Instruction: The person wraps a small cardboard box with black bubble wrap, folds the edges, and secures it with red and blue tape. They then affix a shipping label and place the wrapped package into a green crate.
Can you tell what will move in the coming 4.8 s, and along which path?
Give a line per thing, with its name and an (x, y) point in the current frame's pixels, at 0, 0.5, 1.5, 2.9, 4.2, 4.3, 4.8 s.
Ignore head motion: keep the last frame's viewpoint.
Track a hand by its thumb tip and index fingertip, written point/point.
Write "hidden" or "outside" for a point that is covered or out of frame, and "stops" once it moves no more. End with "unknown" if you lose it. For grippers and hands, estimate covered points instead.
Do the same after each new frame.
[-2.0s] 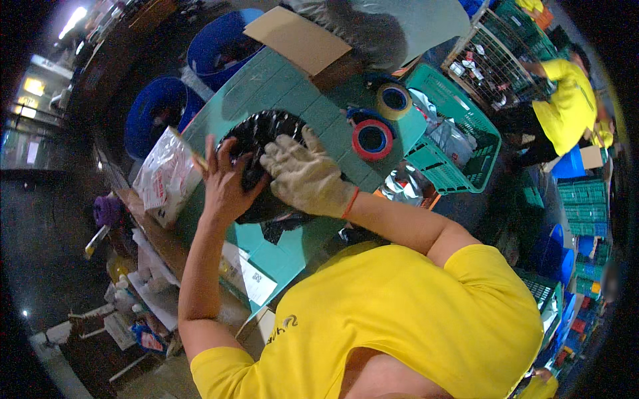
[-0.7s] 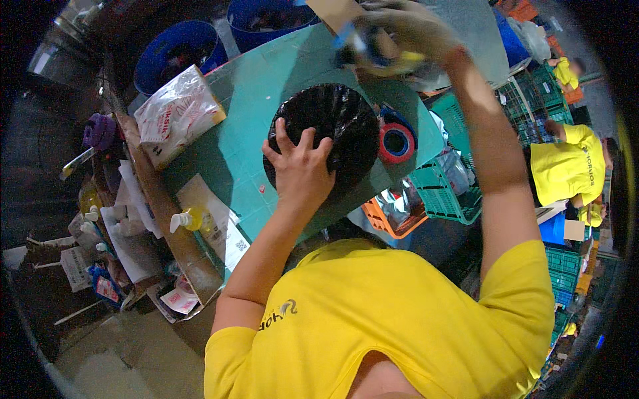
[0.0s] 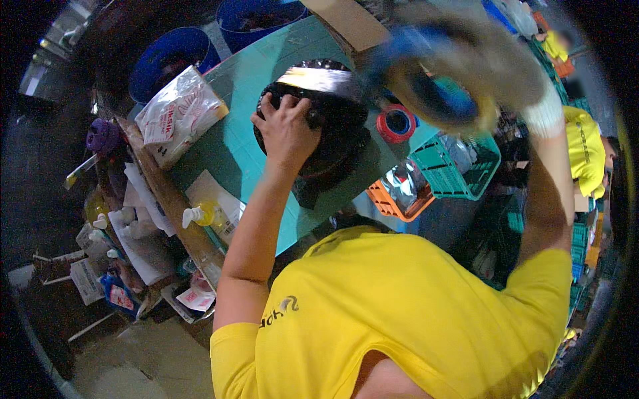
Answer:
black bubble-wrapped package: (315, 122) (329, 118) (313, 119) (318, 126) (316, 118) (321, 119) (323, 126)
blue dispenser with clear tape: (431, 85) (420, 154) (406, 204) (370, 188) (247, 10) outside outside
left hand: (316, 125)/(309, 104) (337, 132)/(310, 100) (325, 156)/(310, 120) (308, 170)/(303, 158) (354, 167)/(337, 145) (351, 161)/(335, 141) (307, 129)/(351, 138)
right hand: (419, 96)/(399, 57) (403, 131)/(393, 111) (414, 191)/(408, 162) (383, 193)/(369, 158) (247, 60)/(256, 54) (283, 34)/(286, 25) (445, 167)/(404, 67)

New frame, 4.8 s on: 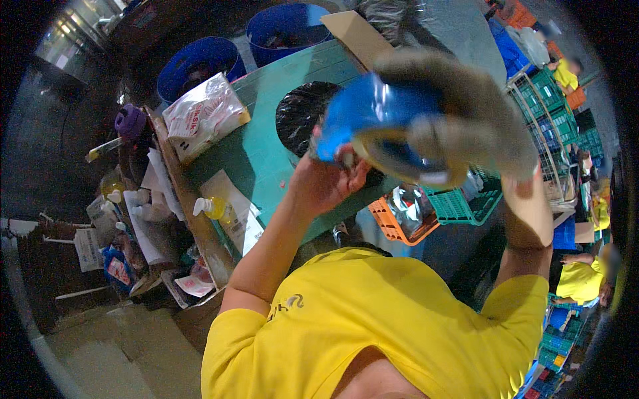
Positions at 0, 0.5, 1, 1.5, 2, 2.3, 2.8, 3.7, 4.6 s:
black bubble-wrapped package: (312, 120) (312, 120) (312, 120) (312, 120) (312, 120) (332, 141) (334, 129) (334, 130) (332, 134)
blue dispenser with clear tape: (389, 128) (388, 212) (351, 247) (335, 240) (326, 86) (296, 77) (288, 76) (427, 183) (451, 186)
left hand: (319, 135)/(355, 145) (333, 192)/(352, 194) (294, 218)/(316, 214) (262, 202)/(276, 196) (236, 65)/(241, 72) (283, 116)/(283, 116) (342, 153)/(331, 140) (363, 172)/(353, 154) (338, 176)/(327, 164)
right hand: (418, 143)/(390, 74) (420, 260)/(405, 192) (404, 274)/(376, 245) (386, 262)/(379, 240) (331, 98)/(323, 47) (262, 48)/(277, 41) (254, 58)/(272, 52) (410, 170)/(405, 148) (439, 183)/(429, 145)

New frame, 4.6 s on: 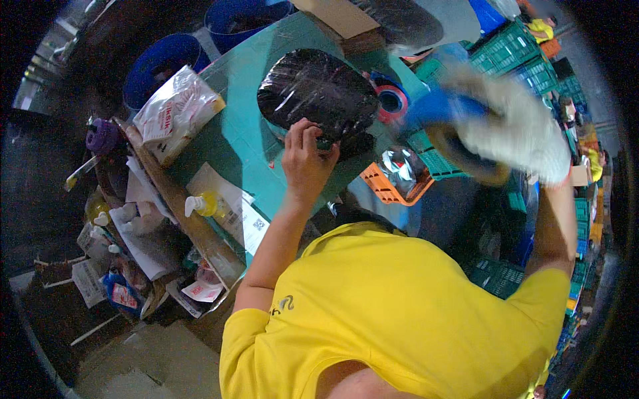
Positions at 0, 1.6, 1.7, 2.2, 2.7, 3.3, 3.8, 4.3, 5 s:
black bubble-wrapped package: (318, 102) (298, 168) (298, 172) (293, 141) (298, 128) (315, 98) (305, 115) (306, 128) (332, 105)
blue dispenser with clear tape: (459, 135) (418, 86) stops
left hand: (331, 144)/(317, 133) (230, 179)/(239, 166) (244, 194)/(243, 184) (266, 185)/(253, 176) (267, 162)/(219, 146) (307, 175)/(240, 127) (317, 149)/(292, 105) (321, 168)/(311, 124) (350, 156)/(332, 119)
right hand: (447, 132)/(429, 95) (338, 159)/(331, 144) (332, 158)/(325, 140) (322, 118)/(311, 108) (353, 118)/(339, 73) (371, 142)/(399, 80) (315, 118)/(303, 103) (307, 102)/(293, 92) (371, 94)/(366, 89)

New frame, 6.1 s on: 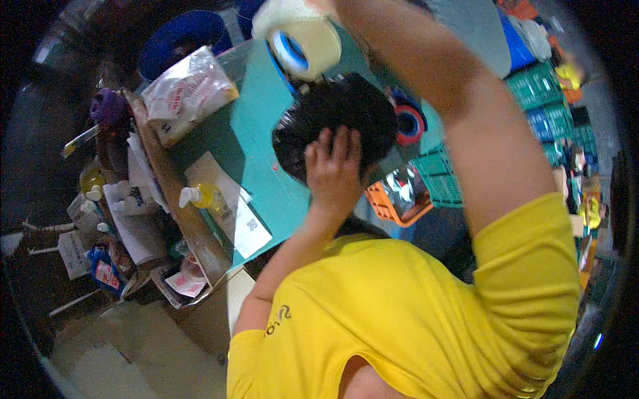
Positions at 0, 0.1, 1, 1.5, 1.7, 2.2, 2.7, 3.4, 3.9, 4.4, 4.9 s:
black bubble-wrapped package: (334, 128) (328, 122) (343, 135) (317, 144) (323, 127) (335, 136) (341, 167) (333, 139) (337, 143) (334, 139) (346, 131)
blue dispenser with clear tape: (303, 52) (352, 41) (338, 49) (342, 101) (402, 223) (451, 197) (287, 108) (393, 209) (362, 76) (285, 75) (477, 252)
left hand: (371, 164)/(355, 135) (362, 151)/(343, 122) (350, 189)/(355, 158) (329, 165)/(319, 131) (325, 165)/(312, 131) (334, 183)/(339, 153) (362, 200)/(358, 186) (278, 127)/(276, 120) (298, 167)/(296, 152) (367, 195)/(360, 177) (365, 183)/(356, 163)
right hand: (277, 70)/(282, 59) (347, 69)/(335, 40) (340, 42)/(328, 16) (337, 126)/(322, 90) (397, 232)/(407, 194) (444, 199)/(435, 183) (249, 115)/(248, 96) (387, 181)/(403, 160) (351, 79)/(365, 64) (254, 73)/(261, 71) (489, 259)/(490, 218)

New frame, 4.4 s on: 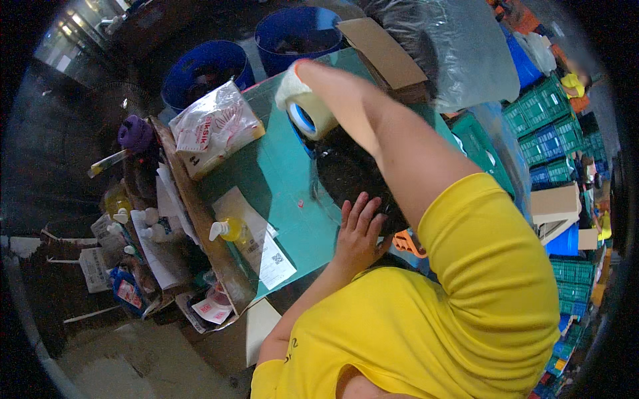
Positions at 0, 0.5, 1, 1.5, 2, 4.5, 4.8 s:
black bubble-wrapped package: (357, 180) (367, 171) (368, 173) (344, 179) (366, 174) (350, 168) (350, 168)
blue dispenser with clear tape: (310, 118) (488, 279) (475, 205) (298, 125) (442, 284) (451, 145) (451, 145)
left hand: (387, 232)/(381, 216) (386, 221)/(378, 204) (379, 228)/(375, 209) (375, 230)/(371, 212) (370, 226)/(364, 213) (282, 253)/(265, 247) (285, 253)/(268, 242)
right hand: (282, 115)/(288, 112) (499, 287)/(501, 249) (458, 202)/(467, 187) (269, 126)/(262, 116) (437, 293)/(447, 263) (262, 216)/(251, 183) (230, 219)/(223, 207)

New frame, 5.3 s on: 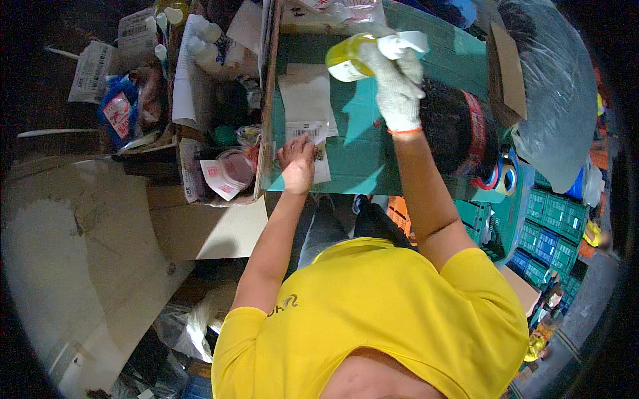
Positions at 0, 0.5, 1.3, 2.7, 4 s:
yellow pump bottle: (364, 56) (300, 96) (308, 88) hidden hidden
white shipping label: (308, 152) (313, 192) (362, 219) (452, 289) (503, 287)
white paper slip: hidden hidden (375, 202) (522, 249) (537, 253)
left hand: (315, 153)/(313, 145) (318, 212)/(314, 206) (317, 189)/(308, 176) (504, 230)/(501, 228) (485, 280)/(491, 274)
right hand: (364, 51)/(366, 40) (300, 87)/(308, 68) (371, 221)/(359, 205) (434, 295)/(436, 294) (492, 287)/(497, 281)

